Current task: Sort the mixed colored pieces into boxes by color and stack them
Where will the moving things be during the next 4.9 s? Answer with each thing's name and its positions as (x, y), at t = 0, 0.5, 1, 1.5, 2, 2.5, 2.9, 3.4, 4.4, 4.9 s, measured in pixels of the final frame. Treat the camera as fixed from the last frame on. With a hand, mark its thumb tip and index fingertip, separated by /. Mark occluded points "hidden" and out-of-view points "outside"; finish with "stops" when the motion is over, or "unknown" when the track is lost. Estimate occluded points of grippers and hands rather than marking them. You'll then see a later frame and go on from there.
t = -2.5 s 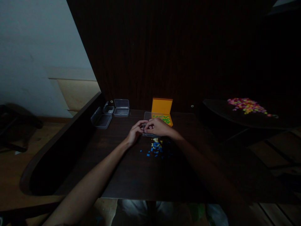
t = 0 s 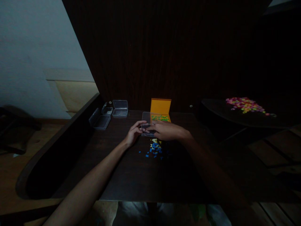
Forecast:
small dark brown pieces: hidden hidden (149, 149) (152, 128) (147, 129) (146, 129) hidden hidden hidden hidden
right hand: (154, 133)/(146, 133) (153, 157)/(150, 154) (150, 153)/(150, 154) (154, 129)/(153, 129) (149, 129)/(146, 132) (149, 131)/(145, 131) (154, 129)/(148, 132) (155, 155)/(152, 153) (152, 152)/(151, 151) (151, 150)/(150, 149)

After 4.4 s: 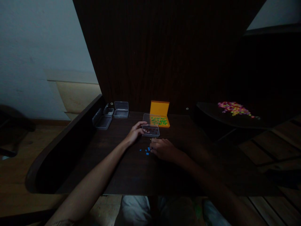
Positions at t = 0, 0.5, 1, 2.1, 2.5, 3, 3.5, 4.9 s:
small dark brown pieces: hidden (149, 145) (150, 141) (146, 128) (146, 129) (146, 130) (149, 129) (154, 127)
right hand: (152, 151)/(151, 150) (151, 149)/(150, 148) (150, 145)/(150, 144) (147, 129)/(146, 131) (147, 131)/(144, 134) (149, 131)/(145, 132) (153, 130)/(148, 130) (156, 128)/(154, 129)

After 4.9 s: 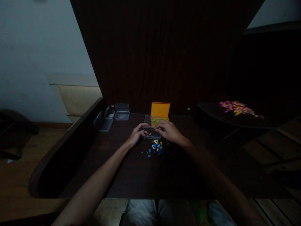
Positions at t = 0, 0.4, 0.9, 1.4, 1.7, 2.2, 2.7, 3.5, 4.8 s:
right hand: (157, 130)/(155, 131) (154, 130)/(151, 131) (157, 131)/(152, 130) (159, 133)/(153, 133) (157, 151)/(152, 150) (157, 151)/(153, 151) (155, 148)/(151, 149) (153, 150)/(152, 150) (157, 159)/(156, 153)

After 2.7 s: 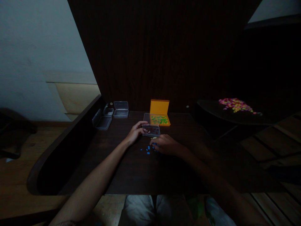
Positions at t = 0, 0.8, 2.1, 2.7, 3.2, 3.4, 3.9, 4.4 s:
small dark brown pieces: hidden hidden hidden (154, 149) (153, 141) (156, 130) stops
right hand: (154, 146)/(151, 146) (152, 147)/(151, 147) (156, 156)/(155, 150) (156, 152)/(155, 152) (154, 142)/(153, 144) (158, 132)/(156, 133) (160, 130)/(155, 124) (159, 131)/(154, 129)

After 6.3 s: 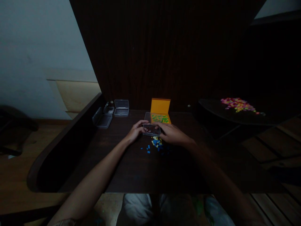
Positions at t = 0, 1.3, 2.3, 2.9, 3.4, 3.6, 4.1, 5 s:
right hand: (161, 134)/(152, 124) (158, 130)/(157, 133) (155, 147)/(154, 148) (157, 135)/(155, 137) (158, 131)/(155, 132) (160, 130)/(155, 130) (160, 129)/(154, 128) (159, 159)/(157, 158)

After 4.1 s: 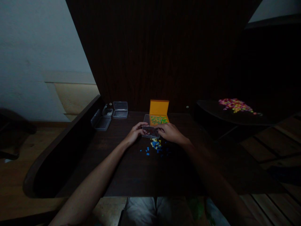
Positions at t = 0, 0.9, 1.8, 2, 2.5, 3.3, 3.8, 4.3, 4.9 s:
right hand: (159, 131)/(154, 129) (158, 161)/(157, 160) (157, 132)/(154, 133) (156, 133)/(153, 133) (155, 135)/(152, 136) (165, 165)/(165, 161) (164, 162)/(162, 161) (162, 161)/(159, 159) (164, 157)/(162, 157)

